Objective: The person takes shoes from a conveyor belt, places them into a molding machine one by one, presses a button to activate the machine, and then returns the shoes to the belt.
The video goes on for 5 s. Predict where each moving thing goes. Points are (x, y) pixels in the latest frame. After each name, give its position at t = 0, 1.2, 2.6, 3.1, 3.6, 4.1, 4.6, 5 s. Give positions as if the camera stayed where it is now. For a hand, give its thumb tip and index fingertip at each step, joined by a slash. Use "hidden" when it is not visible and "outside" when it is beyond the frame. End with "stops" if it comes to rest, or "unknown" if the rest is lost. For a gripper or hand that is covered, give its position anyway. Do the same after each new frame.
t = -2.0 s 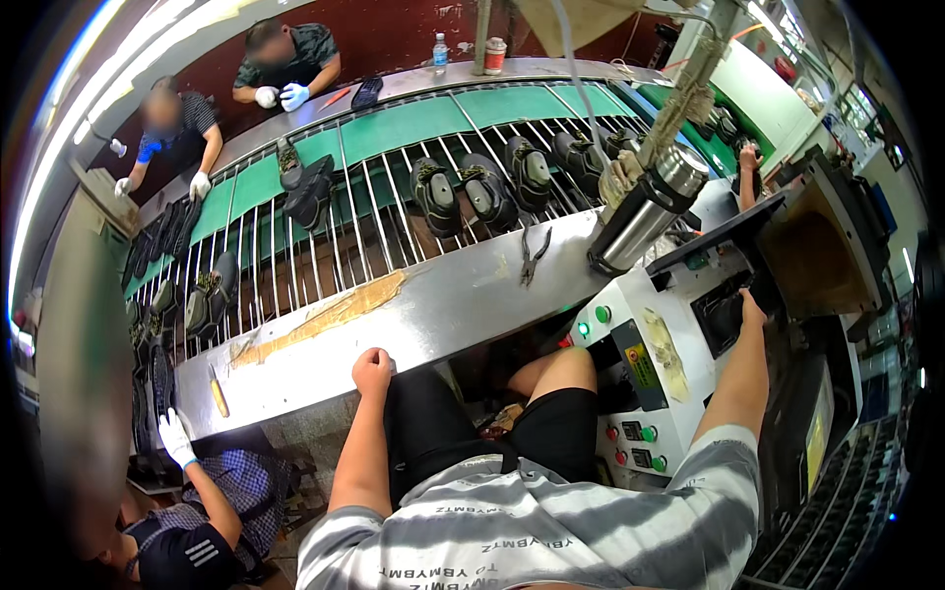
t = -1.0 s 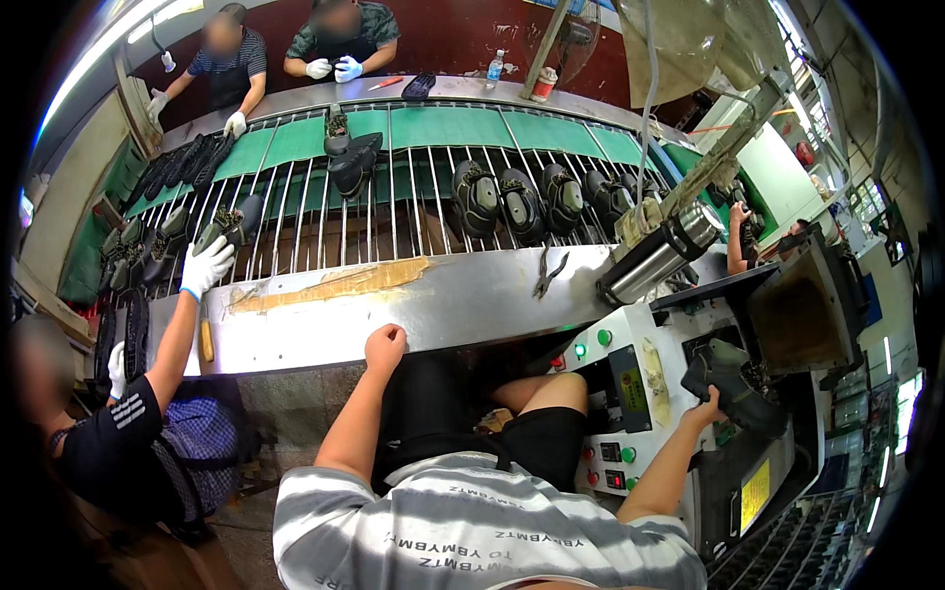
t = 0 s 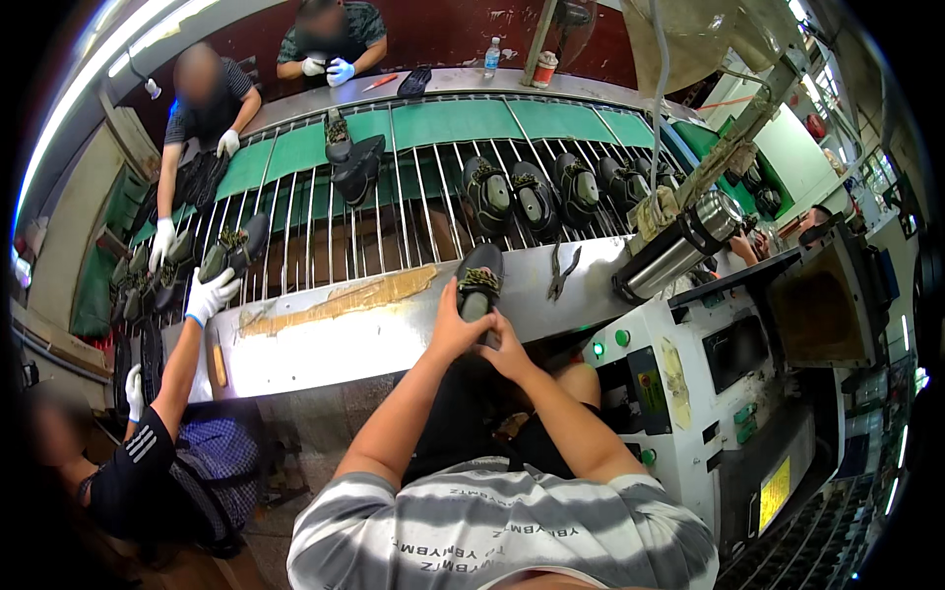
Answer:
black safety shoe on a green last: (478, 292) (421, 199) (448, 199) stops
black safety shoe on a green last: (357, 170) (357, 170) (369, 190) (410, 321) (634, 376) (778, 356) (750, 346) (754, 341)
left hand: (490, 318)/(450, 278) (426, 209)/(404, 188) (363, 188)/(353, 181) (368, 358)/(393, 346) (578, 396)/(583, 397) (465, 346)/(463, 348) (455, 329)/(451, 331) (451, 325)/(447, 327)
right hand: (477, 343)/(493, 307) (463, 311)/(467, 310) (465, 318)/(467, 322) (459, 315)/(456, 304) (651, 402)/(626, 370) (786, 350)/(804, 363) (760, 329)/(781, 348) (737, 339)/(758, 338)

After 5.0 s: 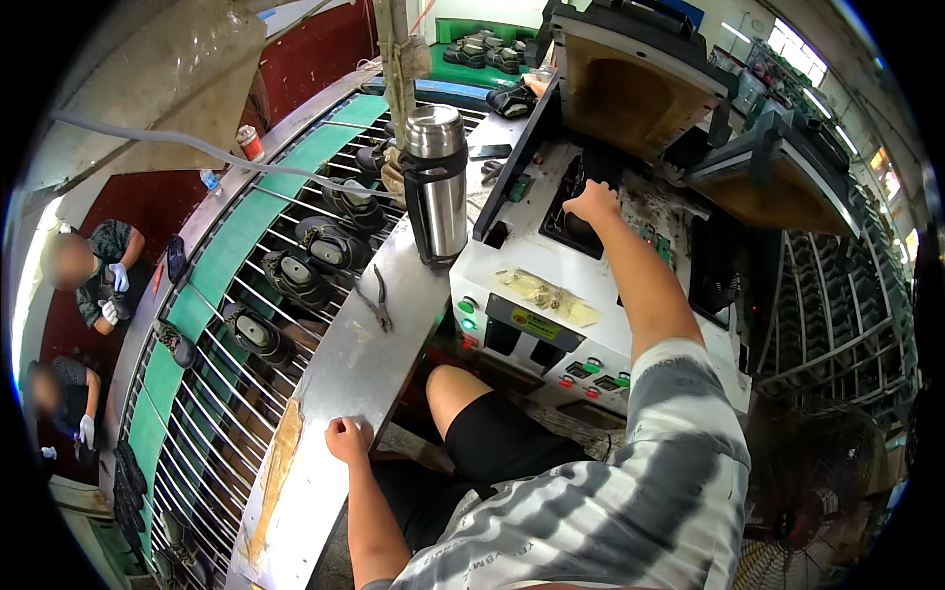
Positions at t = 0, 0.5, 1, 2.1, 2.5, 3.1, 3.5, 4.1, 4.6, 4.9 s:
black safety shoe on a green last: (715, 263) (715, 263) (715, 263) (737, 287) (714, 316) (303, 448) (214, 423) (223, 396) (232, 395) (232, 395)
left hand: (346, 418)/(346, 421) (342, 419)/(343, 421) (451, 311)/(446, 307) (351, 443)/(353, 440) (382, 438)/(380, 435) (303, 506)/(298, 457) (222, 440)/(214, 433) (257, 407)/(229, 415) (326, 437)/(305, 431) (324, 436)/(305, 431)
right hand: (569, 209)/(591, 187) (561, 212)/(582, 184) (679, 266)/(692, 246) (706, 301)/(737, 309) (668, 331)/(678, 316) (358, 434)/(356, 413) (354, 386)/(350, 358) stops

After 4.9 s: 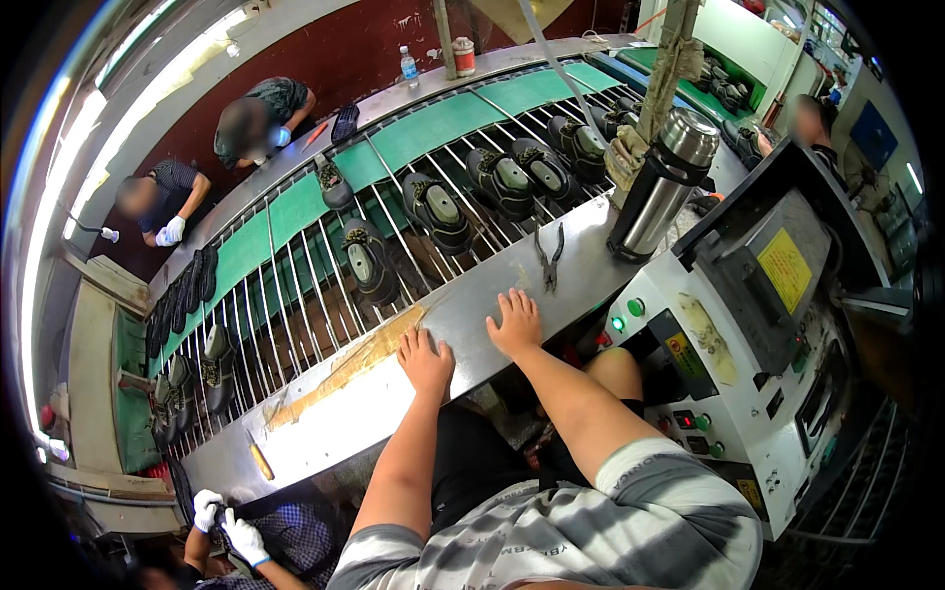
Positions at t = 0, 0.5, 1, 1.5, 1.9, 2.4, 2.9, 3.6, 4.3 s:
black safety shoe on a green last: hidden hidden hidden hidden hidden hidden hidden (777, 251) (794, 263)
left hand: (440, 344)/(424, 330) (439, 342)/(423, 329) (534, 407)/(544, 398) (544, 414)/(544, 409) (534, 371)/(532, 373) (518, 396)/(519, 398) (445, 401)/(447, 399) (414, 392)/(414, 395) (421, 389)/(420, 393)
right hand: (492, 318)/(503, 293) (498, 323)/(501, 307) (641, 415)/(638, 405) (632, 400)/(626, 398) (627, 340)/(625, 346) (589, 399)/(594, 395) (611, 406)/(613, 406) (763, 251)/(791, 264) (756, 275)/(797, 301)

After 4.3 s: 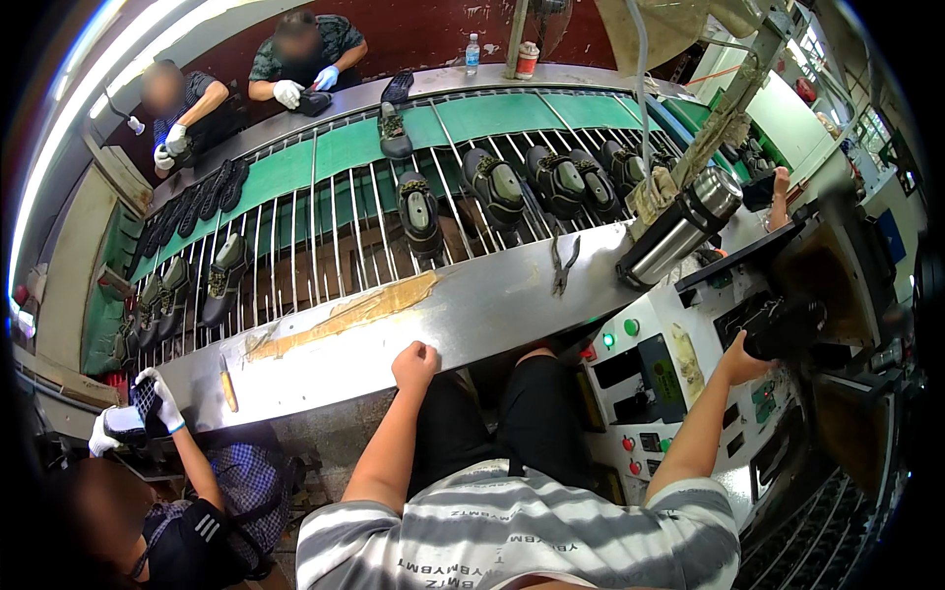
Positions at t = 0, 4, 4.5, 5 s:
black safety shoe on a green last: (781, 327) (276, 231) stops
left hand: (428, 347)/(425, 350) (340, 316)/(330, 304) (348, 314)/(339, 303) (342, 318)/(329, 307)

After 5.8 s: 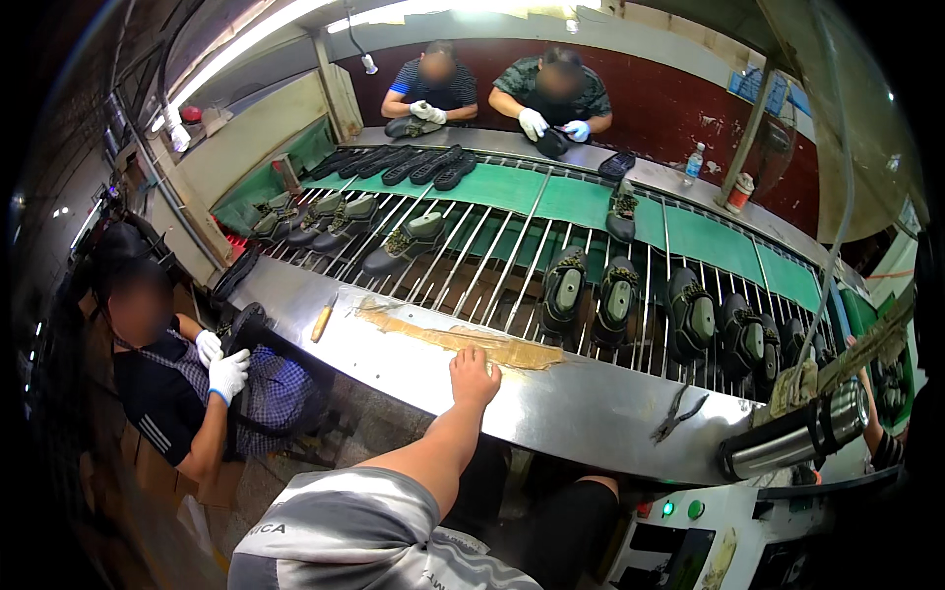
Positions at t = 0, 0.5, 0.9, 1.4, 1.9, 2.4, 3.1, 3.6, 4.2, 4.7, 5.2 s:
black safety shoe on a green last: (244, 333) (244, 333) (244, 333) (244, 333) (244, 333) (477, 259) (467, 322) (539, 549) outside hidden hidden
left hand: (493, 365)/(481, 353) (487, 361)/(474, 348) (484, 359)/(472, 348) (479, 360)/(467, 348) (477, 356)/(466, 338) (492, 251)/(455, 270) (425, 315)/(463, 315) (477, 462)/(536, 506) (622, 578)/(635, 578) (579, 565)/(588, 575) (586, 568)/(593, 574)
right hand: (591, 542)/(590, 543) (594, 527)/(592, 528) (593, 533)/(592, 533) (591, 555)/(589, 555) (589, 575)/(587, 574) (601, 491)/(611, 482) (544, 409)/(565, 390) (622, 522)/(607, 510) outside unknown

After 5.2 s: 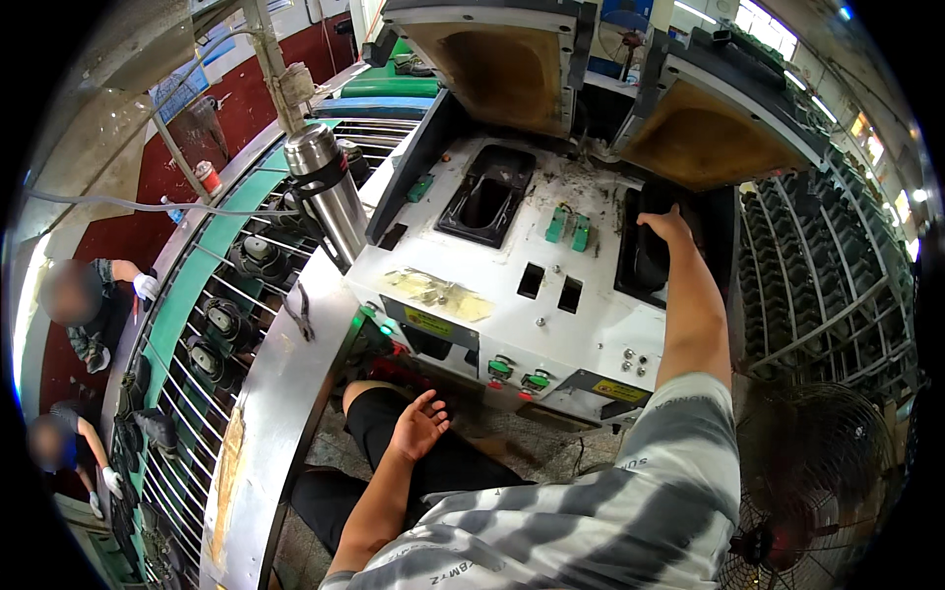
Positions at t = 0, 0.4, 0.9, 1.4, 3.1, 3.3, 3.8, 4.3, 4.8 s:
black safety shoe on a green last: (156, 431) (156, 431) (156, 431) (156, 431) (191, 433) (207, 445) (350, 328) (506, 171) (468, 182)
left hand: (422, 398)/(435, 391) (467, 402)/(475, 399) (524, 398)/(523, 398) (270, 465)/(271, 462) (203, 472)/(204, 462) (226, 490)/(228, 474) (292, 406)/(305, 398) (296, 431)/(301, 430) (302, 405)/(305, 402)
right hand: (646, 220)/(681, 203) (668, 299)/(681, 285) (634, 404)/(628, 413) (283, 411)/(284, 407) (255, 437)/(256, 430) (245, 419)/(245, 416) (379, 339)/(399, 291) (495, 153)/(537, 127) (459, 245)/(470, 218)

